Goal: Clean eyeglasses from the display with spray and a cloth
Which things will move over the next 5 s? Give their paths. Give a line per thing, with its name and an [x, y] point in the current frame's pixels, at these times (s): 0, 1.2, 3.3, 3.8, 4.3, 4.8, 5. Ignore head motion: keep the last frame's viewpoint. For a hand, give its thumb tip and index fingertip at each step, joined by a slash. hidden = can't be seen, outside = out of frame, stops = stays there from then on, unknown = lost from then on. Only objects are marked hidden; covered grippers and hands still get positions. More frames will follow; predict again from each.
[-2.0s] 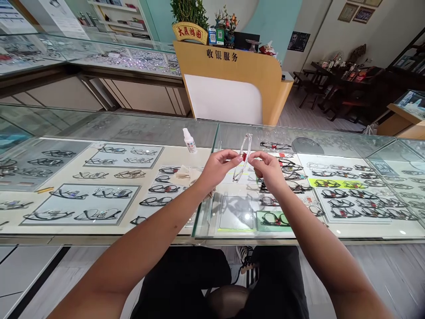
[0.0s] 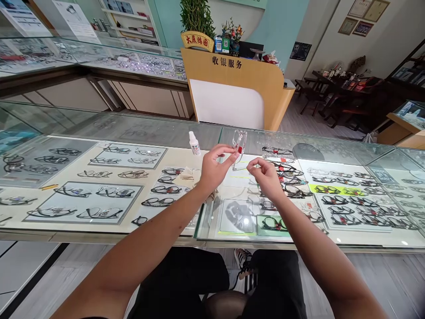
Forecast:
clear-framed eyeglasses: [238, 149] [251, 148] [261, 151] [247, 162] [244, 164] [262, 153] [262, 153]
small white spray bottle: [195, 144] [195, 144] [195, 140] [219, 159] [228, 160] [234, 166] [236, 165]
left hand: [239, 154]/[238, 154] [243, 160]/[241, 162] [207, 137]/[203, 135] [209, 134]/[225, 166] [235, 150]/[233, 168] [245, 163]/[236, 175] [246, 162]/[238, 173]
right hand: [248, 167]/[251, 172] [264, 159]/[269, 142] [259, 163]/[248, 158] [248, 170]/[237, 170] [247, 168]/[235, 172] [260, 158]/[247, 160] [260, 157]/[247, 160]

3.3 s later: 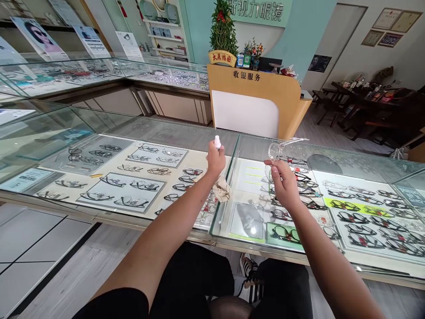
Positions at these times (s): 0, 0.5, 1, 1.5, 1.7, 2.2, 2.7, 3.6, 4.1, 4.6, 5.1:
clear-framed eyeglasses: [276, 158] [263, 167] [260, 169] [276, 160] stops
small white spray bottle: [217, 144] [241, 161] [247, 164] [252, 169] [253, 169] [219, 143] [219, 145] stops
beige cleaning cloth: [221, 191] [221, 191] [221, 191] [221, 191] [221, 191] [221, 191] [221, 191] [221, 191] [232, 186] [237, 163] [245, 167]
left hand: [226, 142]/[222, 140] [231, 140]/[242, 169] [252, 156]/[249, 171] [260, 168]/[250, 179] [261, 167]/[252, 177] [225, 147]/[222, 143] [224, 151]/[221, 146] [231, 157]/[232, 154] [233, 185]/[230, 180] [240, 145]/[237, 152] [244, 159]/[239, 158]
right hand: [273, 169]/[263, 164] [263, 174]/[253, 174] [262, 172]/[250, 175] [275, 164]/[262, 165] stops

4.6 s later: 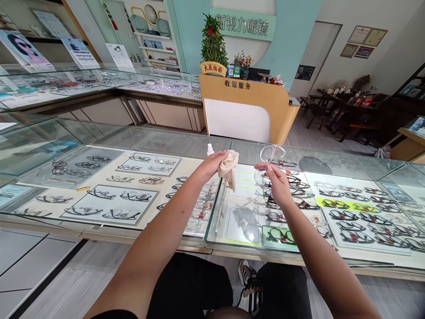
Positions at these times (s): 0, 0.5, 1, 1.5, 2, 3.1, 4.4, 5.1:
beige cleaning cloth: [228, 167] [237, 171] [246, 177] [250, 176] [253, 174] [248, 178] [248, 179] [244, 181]
left hand: [232, 151]/[230, 157] [237, 164]/[232, 163] [248, 175]/[243, 173] [244, 166]/[242, 167] [248, 176]/[247, 177] [254, 167]/[252, 171] stops

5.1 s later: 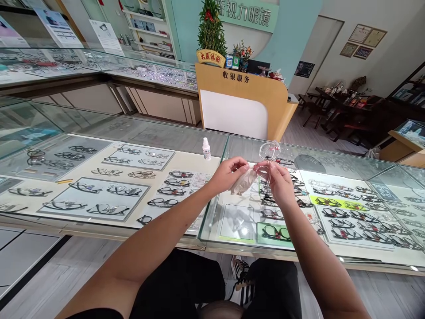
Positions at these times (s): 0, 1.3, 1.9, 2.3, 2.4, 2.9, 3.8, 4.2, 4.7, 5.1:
clear-framed eyeglasses: [268, 159] [268, 159] [258, 162] [262, 163] [263, 162] [260, 163] [251, 174] stops
beige cleaning cloth: [244, 181] [240, 179] [240, 176] [242, 176] [244, 175] [245, 167] [243, 164] [249, 166] [256, 167] [252, 168]
left hand: [250, 167]/[249, 169] [249, 161]/[246, 166] [250, 163]/[247, 164] [247, 162]/[244, 160] [247, 163]/[247, 159] [248, 160]/[244, 166] [248, 161]/[238, 154] [250, 161]/[245, 172] [250, 168]/[252, 168] [246, 158]/[244, 170]
right hand: [271, 163]/[259, 166] [273, 164]/[258, 168] [263, 171]/[252, 174] [263, 167]/[253, 169] [263, 167]/[253, 169] [261, 168]/[251, 170] [250, 178]/[240, 184] [250, 179]/[240, 184] [249, 178]/[243, 186] [245, 178]/[241, 184]

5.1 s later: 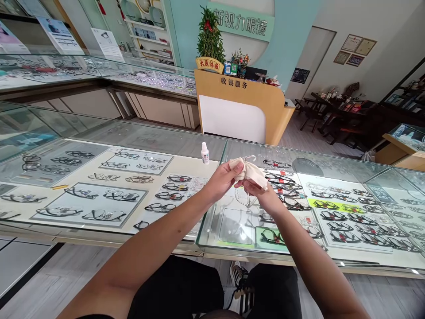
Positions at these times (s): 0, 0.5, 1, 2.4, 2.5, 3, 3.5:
clear-framed eyeglasses: [248, 181] [248, 180] [250, 179] [266, 187] [266, 187] [251, 171] [256, 169]
beige cleaning cloth: [250, 172] [250, 169] [251, 166] [258, 165] [257, 166] [253, 183] [256, 188]
left hand: [244, 163]/[243, 174] [249, 175]/[250, 166] [242, 161]/[244, 167] [244, 176]/[259, 165] [243, 176]/[257, 166] [252, 181]/[245, 183] [253, 181]/[245, 188]
right hand: [243, 182]/[239, 188] [247, 179]/[242, 183] [250, 177]/[243, 180] [260, 171]/[257, 175] [261, 170]/[256, 177] [258, 173]/[253, 172] [260, 172]/[255, 173]

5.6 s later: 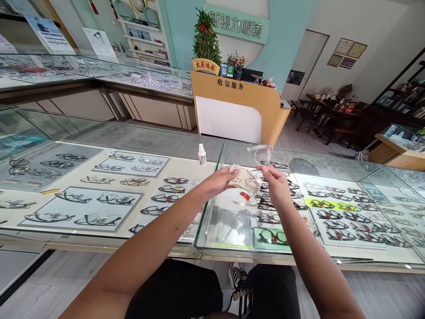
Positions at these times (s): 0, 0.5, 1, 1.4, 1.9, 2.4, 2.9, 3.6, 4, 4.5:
clear-framed eyeglasses: [260, 166] [253, 184] [243, 205] [244, 170] [250, 173] [258, 167] [256, 167] [257, 166] stops
beige cleaning cloth: [246, 180] [242, 179] [239, 200] [243, 184] [246, 190] [251, 185] [249, 186] [249, 186] [249, 187] [254, 186]
left hand: [243, 171]/[244, 173] [235, 165]/[238, 170] [241, 176]/[240, 189] [243, 175]/[245, 181] [250, 187]/[242, 188] [251, 175]/[247, 187] [258, 183]/[252, 182] [255, 184]/[254, 179] [249, 171]/[247, 181] [253, 180]/[251, 184]
right hand: [262, 168]/[256, 169] [267, 171]/[260, 167] [258, 181]/[246, 178] [261, 175]/[258, 168] [252, 177]/[247, 177] [257, 171]/[253, 170] [254, 172]/[249, 172] [256, 172]/[251, 170] [255, 173]/[250, 170] [260, 171]/[255, 169]

